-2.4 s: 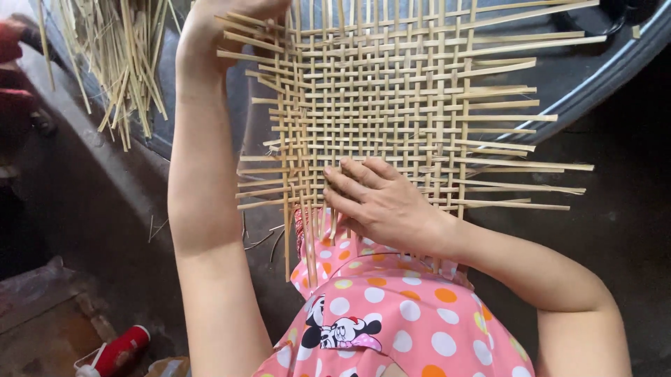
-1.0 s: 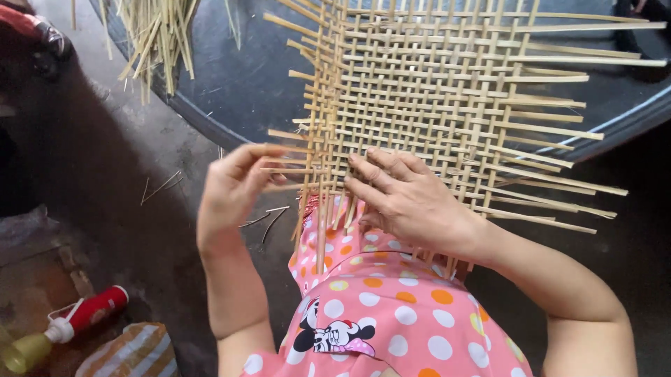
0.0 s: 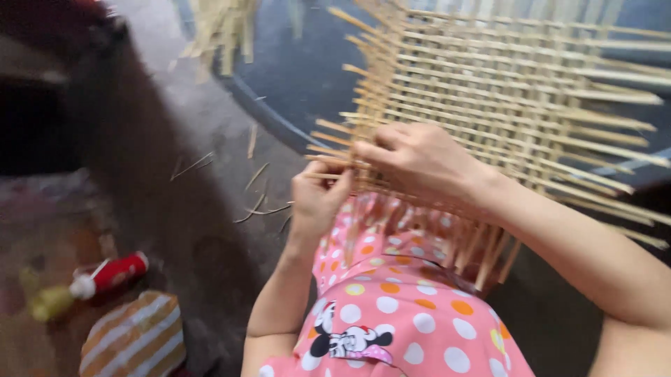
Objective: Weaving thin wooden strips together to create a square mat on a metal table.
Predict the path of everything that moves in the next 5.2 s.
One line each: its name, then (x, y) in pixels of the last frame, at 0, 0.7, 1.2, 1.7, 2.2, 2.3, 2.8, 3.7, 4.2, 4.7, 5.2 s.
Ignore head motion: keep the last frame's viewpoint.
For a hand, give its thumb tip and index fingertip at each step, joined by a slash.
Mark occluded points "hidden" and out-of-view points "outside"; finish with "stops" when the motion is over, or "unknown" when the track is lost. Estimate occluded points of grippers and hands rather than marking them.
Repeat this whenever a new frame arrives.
left hand: (354, 173)/(354, 167) (358, 172)/(361, 174) (359, 172)/(363, 173) (358, 174)/(362, 172) (361, 171)/(361, 168) (359, 172)/(359, 165) (359, 165)/(355, 149) (360, 163)/(362, 152) (359, 169)/(359, 152) (345, 184)/(348, 179) (327, 204)/(334, 178)
right hand: (374, 163)/(358, 152) (383, 147)/(366, 143) (387, 149)/(372, 149) (388, 146)/(371, 149) (395, 149)/(374, 142) (394, 148)/(374, 136) (381, 146)/(369, 149) (371, 150)/(357, 147) (391, 133)/(368, 130) (489, 193)/(490, 144) (460, 206)/(465, 163)

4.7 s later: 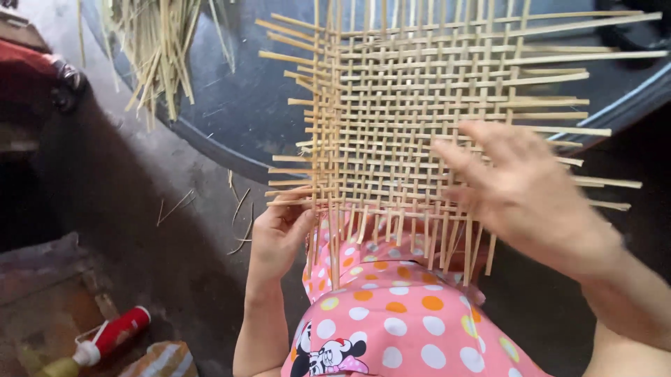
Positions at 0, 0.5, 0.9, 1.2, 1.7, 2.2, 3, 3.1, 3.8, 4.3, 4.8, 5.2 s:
single thin wooden strip: hidden hidden hidden hidden hidden hidden (125, 42) (123, 65) (311, 18) outside outside outside
left hand: (312, 211)/(315, 204) (299, 234)/(301, 206) (228, 140)/(255, 107) (227, 49)/(287, 25) (212, 38)/(264, 10) outside/(176, 3) (121, 124)/(128, 124) (124, 160)/(126, 156) (251, 62)/(275, 43) outside outside outside
right hand: (446, 194)/(434, 148) (427, 208)/(420, 167) (426, 204)/(421, 166) (426, 213)/(421, 174) (499, 219)/(505, 178) (366, 120)/(375, 47) (384, 102)/(392, 40) (402, 65)/outside unknown

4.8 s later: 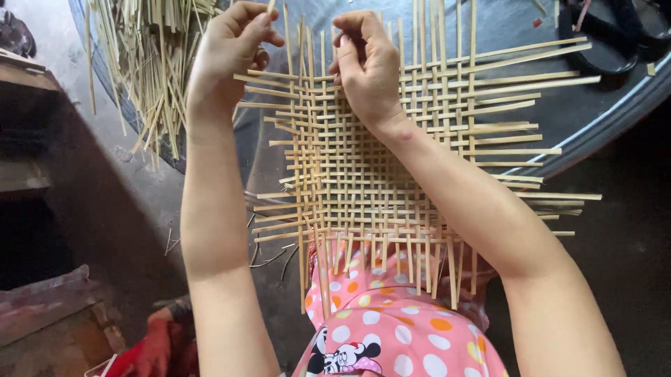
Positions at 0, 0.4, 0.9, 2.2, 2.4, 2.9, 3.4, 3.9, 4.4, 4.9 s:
single thin wooden strip: (273, 5) (288, 7) outside outside outside (302, 2) (301, 3) (304, 3) outside outside
left hand: (271, 18)/(277, 19) (293, 37)/(295, 32) (301, 48)/(303, 46) (297, 46)/(300, 49) (295, 46)/(299, 50) (297, 45)/(301, 50) (296, 45)/(300, 51) (296, 47)/(305, 46) (287, 36)/(299, 43) (236, 23)/(242, 3)
right hand: (343, 38)/(334, 30) (371, 12)/outside (346, 32)/(334, 31) (357, 26)/(344, 25) (357, 27)/(343, 25) (351, 32)/(338, 32) (351, 32)/(338, 32) (350, 34)/(337, 34) stops

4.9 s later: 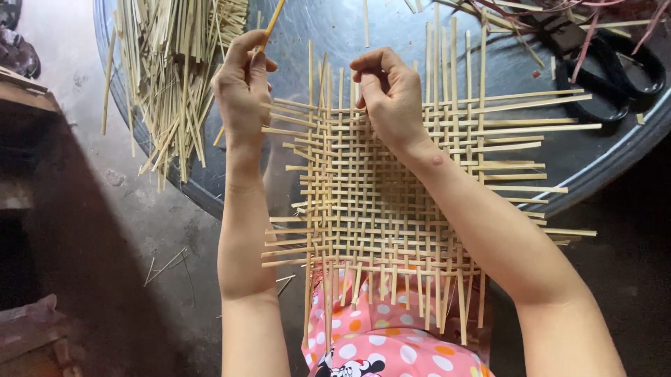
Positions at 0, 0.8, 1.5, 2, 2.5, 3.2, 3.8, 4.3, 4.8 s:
single thin wooden strip: (268, 29) (277, 35) (321, 30) (322, 47) (322, 46) (331, 34) (334, 33) (334, 36) (331, 40)
left hand: (260, 54)/(269, 37) (292, 67)/(300, 74) (324, 82)/(327, 76) (325, 88)/(330, 68) (323, 86)/(329, 63) (321, 83)/(328, 64) (325, 85)/(330, 65) (324, 85)/(329, 67) (323, 85)/(328, 71)
right hand: (364, 73)/(352, 71) (363, 74)/(352, 66) (355, 83)/(340, 72) (352, 84)/(343, 74) (351, 80)/(332, 56) (344, 74)/(347, 73) (353, 106)/(351, 106) (351, 129)/(353, 131) (350, 136)/(349, 136)

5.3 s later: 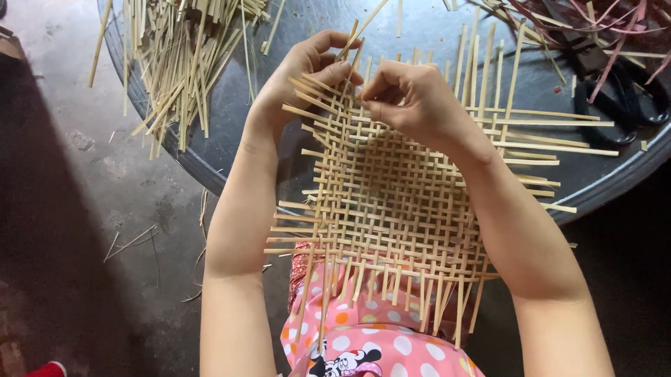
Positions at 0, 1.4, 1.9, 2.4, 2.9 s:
left hand: (353, 65)/(359, 50) (355, 69)/(369, 29) (353, 77)/(370, 35) stops
right hand: (362, 111)/(364, 103) (377, 70)/(372, 51) (375, 85)/(370, 84) (366, 107)/(366, 106) (355, 119)/(353, 121)

